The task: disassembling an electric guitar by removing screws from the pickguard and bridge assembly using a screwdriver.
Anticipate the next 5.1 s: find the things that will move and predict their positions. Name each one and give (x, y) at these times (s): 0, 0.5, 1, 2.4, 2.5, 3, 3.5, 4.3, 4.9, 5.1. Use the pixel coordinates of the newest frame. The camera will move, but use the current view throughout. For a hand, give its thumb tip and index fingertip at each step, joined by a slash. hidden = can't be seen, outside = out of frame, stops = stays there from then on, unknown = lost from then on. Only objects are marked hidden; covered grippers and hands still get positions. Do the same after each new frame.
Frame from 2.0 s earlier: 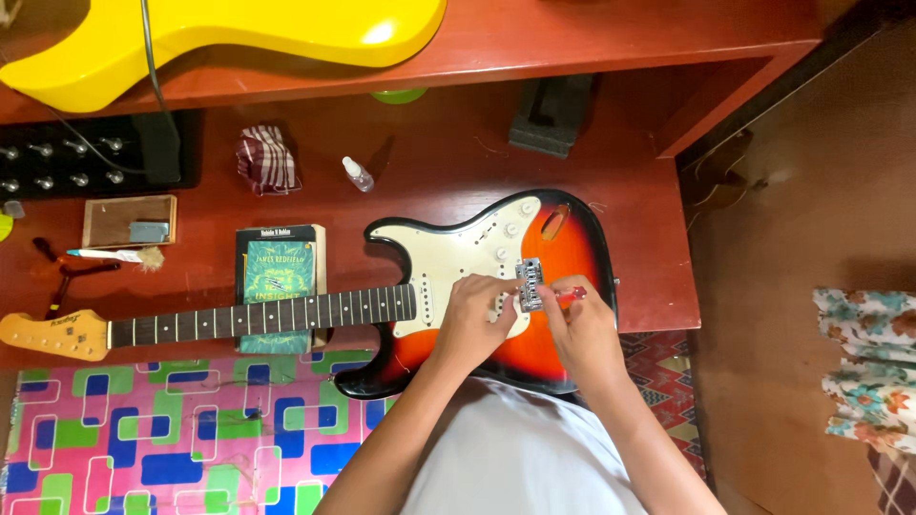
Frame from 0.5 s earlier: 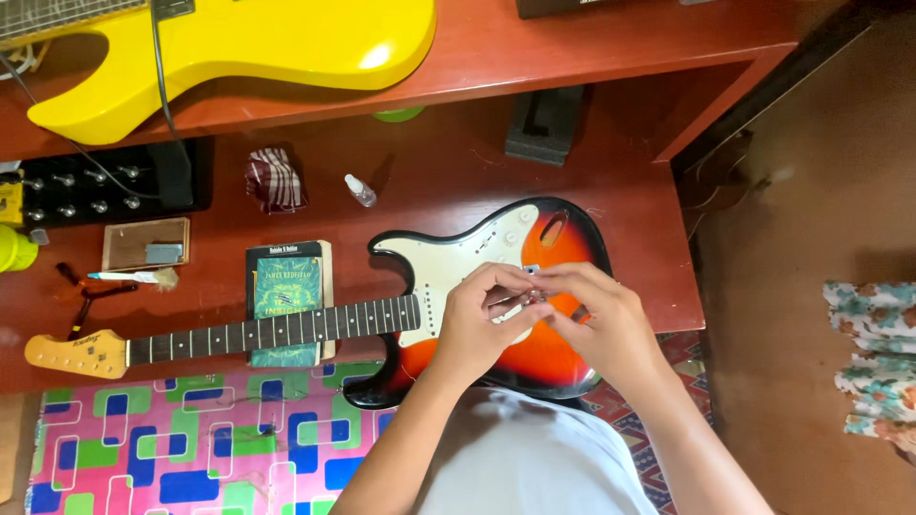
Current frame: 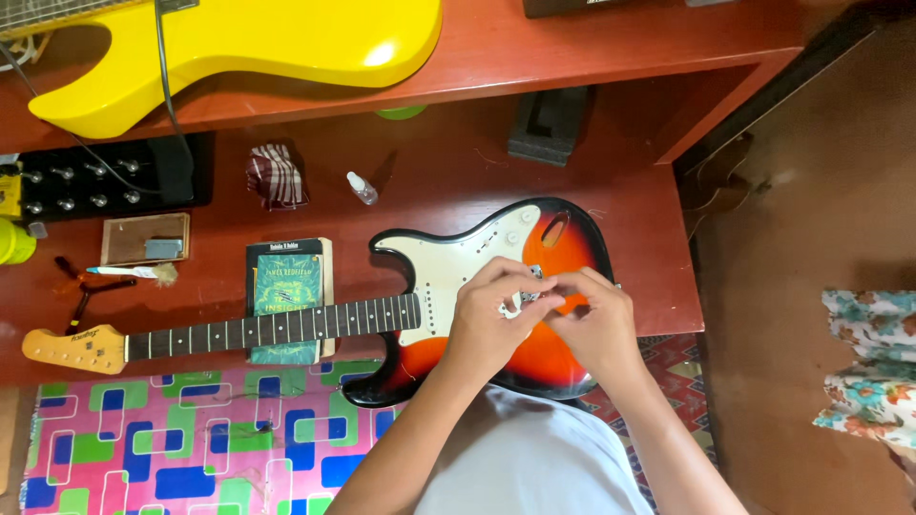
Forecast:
left hand: (556, 298)/(555, 283) (561, 302)/(567, 275) (550, 305)/(541, 277) (556, 311)/(572, 299) (552, 318)/(560, 292) (548, 317)/(551, 320) (534, 312)/(545, 309) (531, 317)/(542, 319) (535, 309)/(550, 304) (535, 310)/(550, 305)
right hand: (549, 305)/(542, 288) (560, 314)/(553, 305) (576, 305)/(560, 300) (573, 319)/(576, 316) (567, 307)/(580, 303) (545, 312)/(565, 308) (554, 312)/(545, 306) (552, 327)/(541, 306) (557, 302)/(555, 305) (554, 300)/(553, 300)

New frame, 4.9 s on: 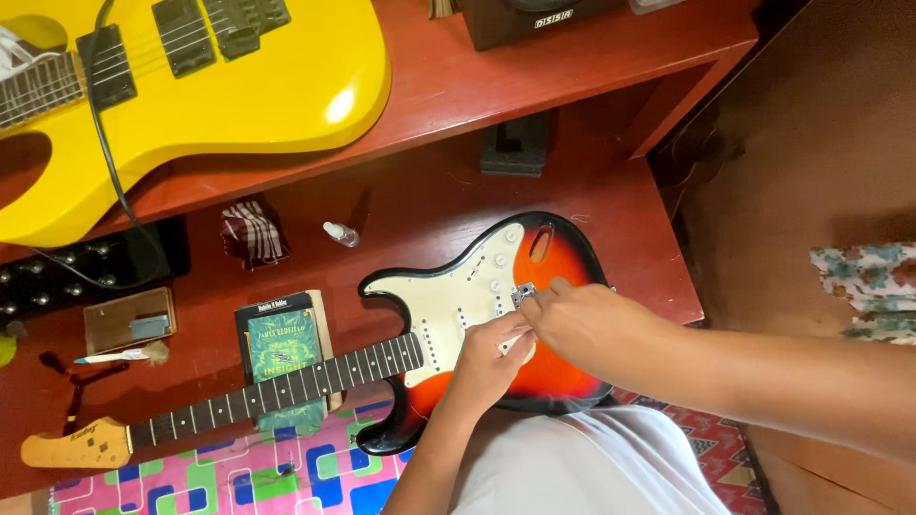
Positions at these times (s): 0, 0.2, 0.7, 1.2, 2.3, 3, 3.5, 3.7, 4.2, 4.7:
red-handled screwdriver: hidden hidden hidden hidden (531, 299) (247, 356) (271, 351) (269, 351) (270, 343) (429, 330)
left hand: (534, 333)/(549, 326) (535, 333)/(549, 325) (532, 331)/(546, 333) (534, 333)/(549, 329) (529, 321)/(542, 314) (252, 365)/(251, 360) (267, 363)/(272, 351) (265, 362)/(271, 349) (276, 347)/(278, 341) (428, 339)/(424, 333)
right hand: (555, 322)/(554, 326) (553, 321)/(552, 322) (550, 317)/(551, 330) (547, 316)/(548, 325) (530, 315)/(542, 304) (286, 360)/(291, 353) (298, 357)/(302, 350) (290, 357)/(300, 348) (302, 343)/(299, 335) (538, 301)/(538, 298)

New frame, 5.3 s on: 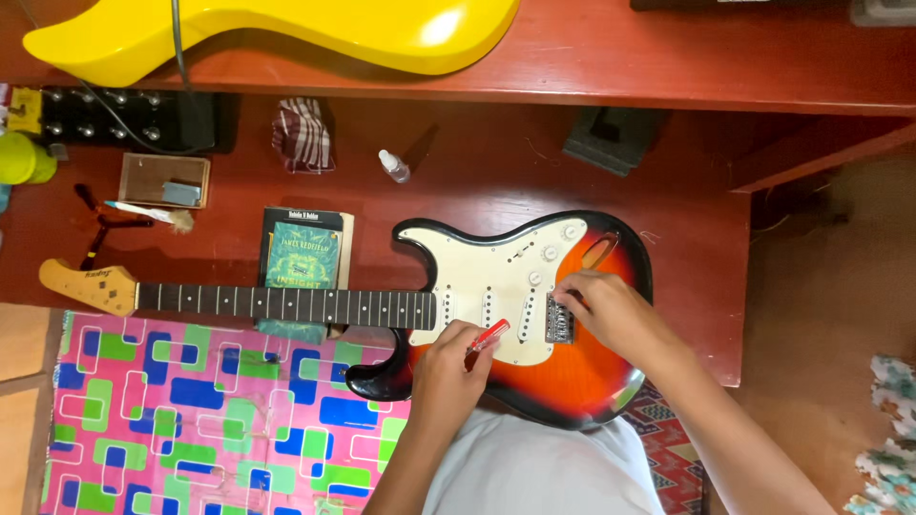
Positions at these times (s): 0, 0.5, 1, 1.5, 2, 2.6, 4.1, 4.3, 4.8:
red-handled screwdriver: (487, 336) (516, 334) (632, 325) (612, 307) (613, 304) (596, 307) (591, 289) (595, 288) (615, 279)
left hand: (494, 344)/(484, 346) (515, 351)/(527, 340) (545, 320)/(552, 294) (550, 307)/(555, 300) (547, 307)/(551, 302) (547, 307)/(550, 303) (595, 298)/(609, 278) (604, 309)/(616, 282) (603, 277)/(621, 268)
right hand: (557, 296)/(558, 298) (568, 281)/(560, 278) (647, 322)/(629, 321) (615, 302)/(609, 301) (616, 300)/(610, 299) (591, 303)/(595, 306) (582, 309)/(573, 286) (584, 291)/(601, 289) (596, 301)/(636, 278)

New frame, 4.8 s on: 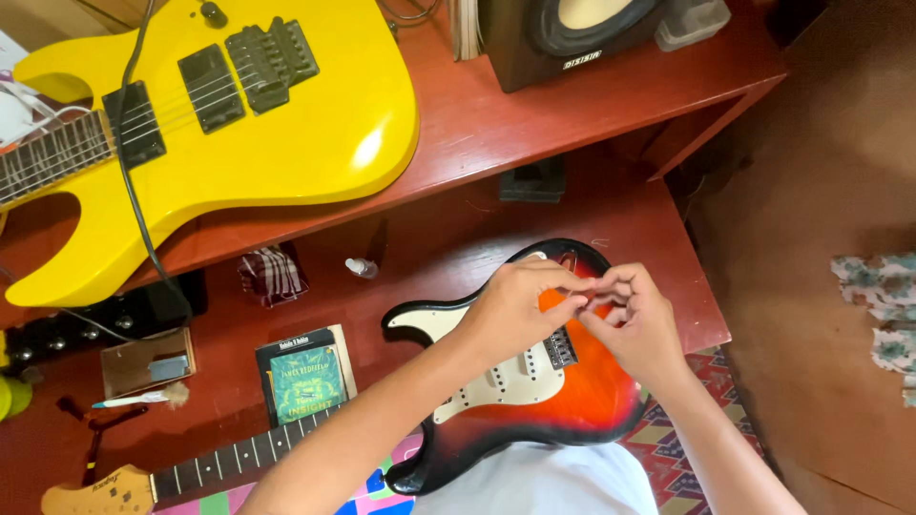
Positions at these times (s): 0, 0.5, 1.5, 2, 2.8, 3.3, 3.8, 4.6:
red-handled screwdriver: (590, 296) (567, 321) (562, 327) (568, 313) (571, 320) (567, 318) hidden hidden
left hand: (579, 300)/(590, 288) (569, 340)/(564, 324) (575, 335)/(578, 323) (574, 326)/(570, 305) (561, 339)/(575, 318) (574, 334)/(582, 316) (566, 329)/(575, 313) (565, 329)/(576, 314)
right hand: (583, 319)/(606, 287) (584, 334)/(568, 326) (578, 338)/(578, 330) (591, 324)/(597, 320) (582, 332)/(589, 329) (576, 321)/(596, 311) (576, 328)/(575, 315) (582, 312)/(581, 310)

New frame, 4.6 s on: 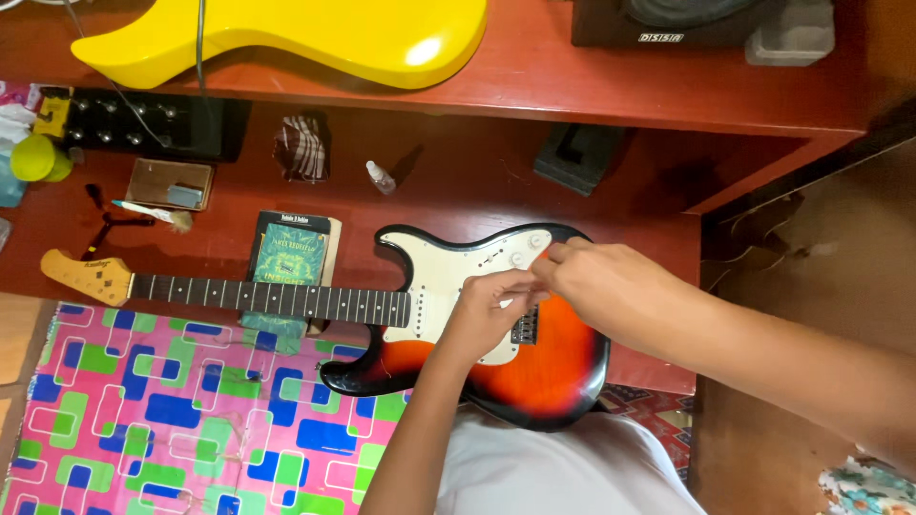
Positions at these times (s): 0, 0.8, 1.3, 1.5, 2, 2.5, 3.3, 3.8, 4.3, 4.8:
red-handled screwdriver: hidden hidden hidden (540, 297) (548, 284) (554, 313) (586, 340) (560, 340) (569, 352) (599, 338)
left hand: (537, 295)/(553, 285) (536, 301)/(554, 287) (542, 305)/(552, 284) (538, 300)/(556, 285) (535, 293)/(554, 284) (296, 271)/(312, 257) (285, 263)/(288, 264) (240, 213)/(246, 210) (414, 293)/(421, 284) (509, 328)/(516, 314)
right hand: (560, 286)/(560, 285) (550, 295)/(554, 287) (555, 294)/(563, 286) (554, 299)/(550, 283) (557, 301)/(564, 297) (558, 320)/(580, 312) (610, 368)/(622, 358) (592, 353)/(580, 336) (599, 361)/(604, 350) (633, 345)/(623, 336)

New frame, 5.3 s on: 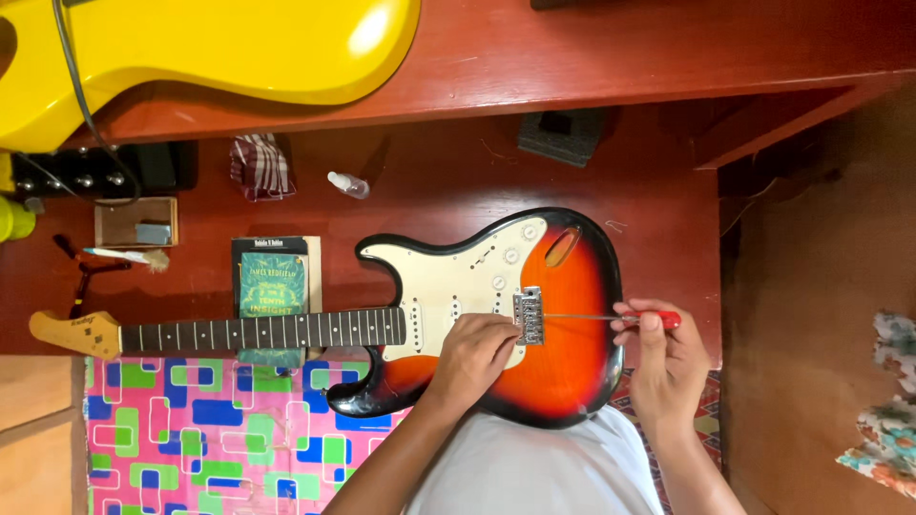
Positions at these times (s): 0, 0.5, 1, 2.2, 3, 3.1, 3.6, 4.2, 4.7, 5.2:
red-handled screwdriver: (618, 318) (573, 345) (561, 355) (541, 360) (538, 338) (542, 346) (527, 344) (529, 335) (535, 342) hidden
left hand: (516, 338)/(519, 330) (518, 335)/(511, 323) (513, 336)/(516, 325) (515, 365)/(531, 342) (529, 356)/(542, 330) (530, 361)/(543, 332) (521, 356)/(532, 319) (535, 348)/(543, 330) (528, 348)/(542, 342) (524, 345)/(530, 332)
right hand: (649, 314)/(634, 305) (579, 351)/(579, 339) (566, 353)/(565, 347) (538, 343)/(543, 345) (545, 354)/(544, 335) (541, 354)/(533, 338) (534, 361)/(530, 361) (522, 353)/(543, 343) (539, 360)/(540, 337) (545, 355)/(552, 346)

